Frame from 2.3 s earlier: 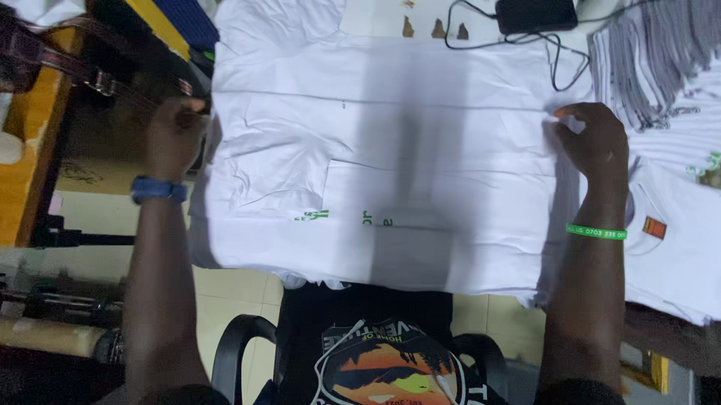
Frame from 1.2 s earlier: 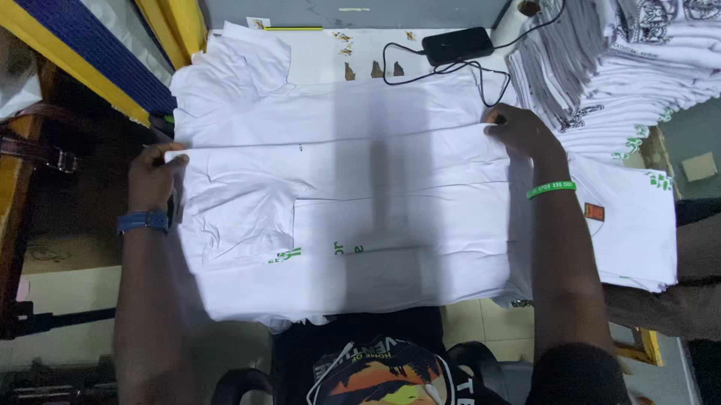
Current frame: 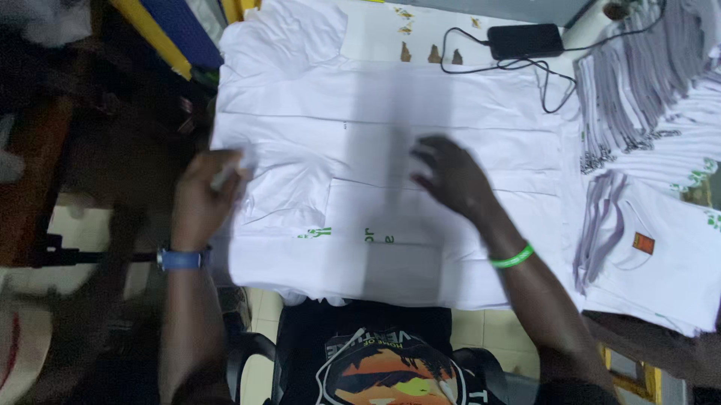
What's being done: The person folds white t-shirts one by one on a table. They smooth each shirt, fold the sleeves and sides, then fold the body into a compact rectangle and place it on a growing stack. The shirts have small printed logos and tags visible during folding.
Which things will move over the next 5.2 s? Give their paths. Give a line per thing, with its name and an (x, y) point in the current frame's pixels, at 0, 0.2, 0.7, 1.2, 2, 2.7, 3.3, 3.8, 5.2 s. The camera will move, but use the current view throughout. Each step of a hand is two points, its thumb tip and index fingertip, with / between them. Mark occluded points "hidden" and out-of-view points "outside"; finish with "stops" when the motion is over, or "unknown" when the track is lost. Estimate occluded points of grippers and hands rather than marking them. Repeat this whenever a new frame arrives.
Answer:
white t-shirt with green print: (389, 189) (390, 191) (387, 195) (385, 195) (394, 192) (397, 189) (397, 188) (376, 186) (384, 204)
left hand: (238, 174)/(241, 156) (238, 227)/(253, 208) (245, 222)/(253, 219) (257, 239)/(256, 227) (249, 121)/(245, 122) (248, 120)/(241, 121) (250, 122)/(243, 125) (280, 162)/(270, 153) (469, 258)/(464, 234)
right hand: (411, 177)/(412, 152) (341, 216)/(329, 205) (316, 212)/(308, 206) (318, 232)/(315, 213) (331, 133)/(328, 129) (330, 154)/(322, 128) (330, 149)/(327, 142) (390, 171)/(388, 154) (543, 212)/(558, 215)

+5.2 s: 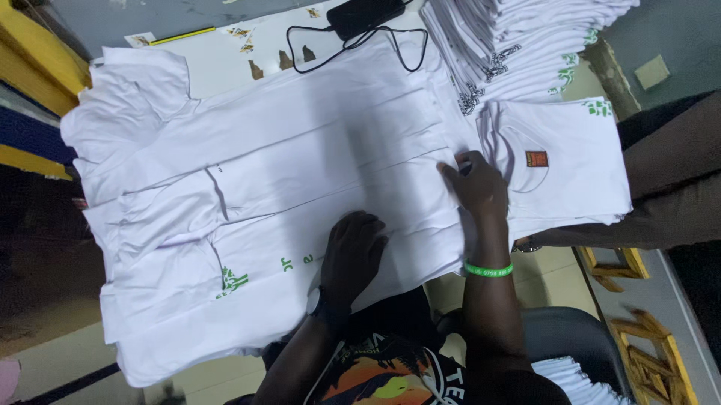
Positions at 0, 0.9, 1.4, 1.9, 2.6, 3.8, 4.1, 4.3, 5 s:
white t-shirt with green print: (295, 223) (289, 219) (292, 214) (291, 215) (243, 228) (216, 236) stops
left hand: (388, 242)/(378, 220) (391, 243)/(377, 213) (390, 242)/(381, 222) (388, 240)/(383, 224) (346, 260)/(342, 245) (295, 268)/(274, 238) (308, 255)/(289, 234) (278, 264)/(267, 265) (262, 280)/(255, 286)
right hand: (441, 166)/(460, 162) (430, 145)/(448, 142) (433, 130)/(438, 139) (427, 118)/(440, 120) (319, 133)/(328, 128) (224, 176)/(218, 164) (224, 176)/(214, 157) (222, 177)/(216, 159) (218, 162)/(218, 156)

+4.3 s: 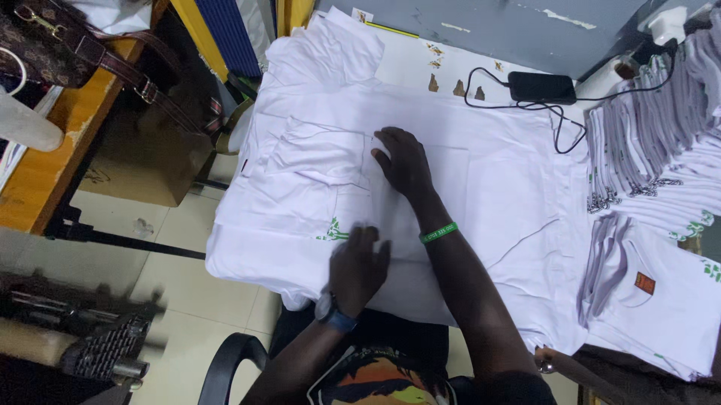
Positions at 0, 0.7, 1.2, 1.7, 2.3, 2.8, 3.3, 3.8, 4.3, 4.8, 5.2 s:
white t-shirt with green print: (358, 191) (359, 194) (359, 192) (363, 191) (423, 208) (422, 192) (362, 204) (363, 199) (363, 199) (367, 200) (432, 168)
left hand: (389, 243)/(379, 238) (371, 247)/(362, 249) (432, 270)/(428, 254) (468, 253)/(464, 256) (521, 282)/(529, 282) (436, 257)/(443, 252) (300, 227)/(300, 216) (316, 222)/(299, 220) (305, 218)/(299, 224) (318, 217)/(297, 220) (357, 152)/(337, 153)
right hand: (374, 150)/(376, 134) (378, 137)/(380, 132) (424, 133)/(425, 126) (456, 154)/(461, 148) (522, 171)/(530, 159) (516, 120)/(513, 118) (341, 132)/(342, 123) (340, 130)/(343, 120) (339, 130)/(342, 123) (343, 134)/(346, 126) (483, 84)/(472, 72)

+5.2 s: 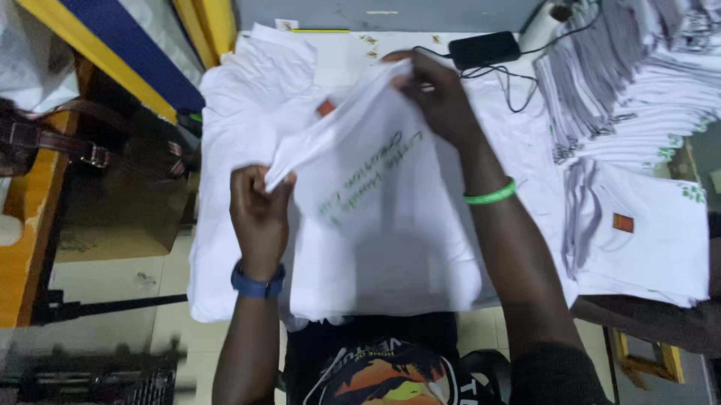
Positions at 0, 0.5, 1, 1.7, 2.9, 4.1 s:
white t-shirt with green print: (366, 174) (411, 201) (404, 197) (438, 208) (656, 237) (656, 237)
white t-shirt with green print: (242, 146) (242, 146) (242, 146) (242, 146) (410, 184) (384, 210)
left hand: (289, 176)/(270, 182) (353, 255)/(370, 245) (372, 186)/(342, 179) (413, 192)/(400, 175) (494, 248)/(503, 226) (319, 321)/(334, 307)
right hand: (393, 79)/(384, 66) (469, 245)/(461, 236) (445, 191)/(462, 184) (477, 218)/(488, 195) (549, 291)/(541, 300) (515, 299)/(511, 285)

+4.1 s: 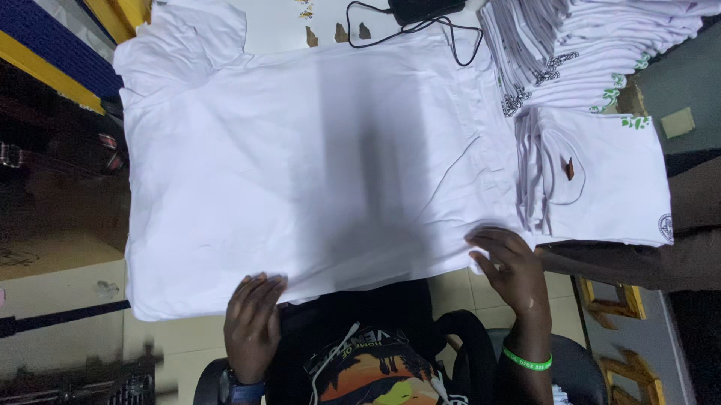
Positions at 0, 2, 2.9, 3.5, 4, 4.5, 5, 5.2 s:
white t-shirt with green print: (327, 174) (287, 117) (320, 175) (324, 169) stops
left hand: (271, 300)/(285, 283) (70, 246)/(41, 221) (99, 334)/(102, 324) (129, 235)/(122, 217) (111, 241)/(110, 245) (107, 276)/(117, 261) (118, 266)/(111, 258) (145, 285)/(124, 269)
right hand: (472, 252)/(468, 239) (577, 139)/(565, 123) (530, 229)/(516, 212) (488, 171)/(499, 157) (491, 162)/(504, 166) (489, 192)/(501, 156) (490, 194)/(503, 168) (482, 181)/(494, 152)

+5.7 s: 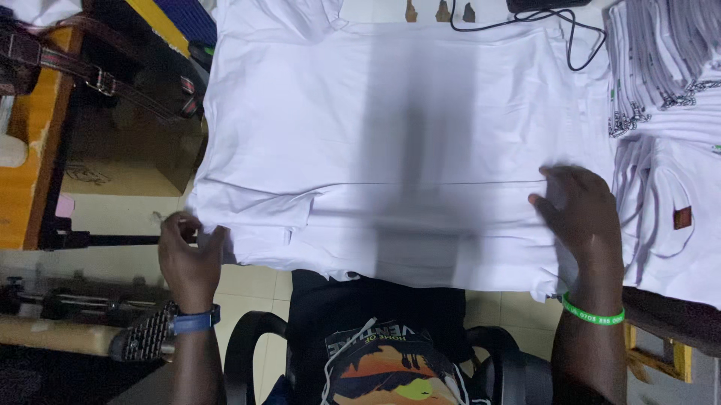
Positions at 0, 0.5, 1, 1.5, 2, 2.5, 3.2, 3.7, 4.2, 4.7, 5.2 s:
white t-shirt with green print: (389, 152) (390, 152) (397, 149) (399, 141) (393, 143) (389, 142) (394, 145) (393, 140) (391, 148) (399, 151) (386, 149)
left hand: (222, 234)/(193, 219) (161, 209)/(149, 207) (231, 172)/(221, 146) (191, 147)/(182, 151) (205, 194)/(191, 178) (189, 200)/(173, 185) (331, 220)/(344, 211) (305, 224)/(303, 210) (204, 142)/(197, 134) (230, 88)/(227, 83) (202, 173)/(208, 159)
right hand: (535, 199)/(543, 170) (507, 198)/(509, 173) (548, 195)/(551, 181) (562, 192)/(570, 183) (477, 168)/(478, 153) (405, 203)/(401, 181) (575, 214)/(587, 192) (564, 188)/(566, 166) (368, 166)/(374, 167) (307, 122)/(315, 113) (300, 185)/(298, 176)

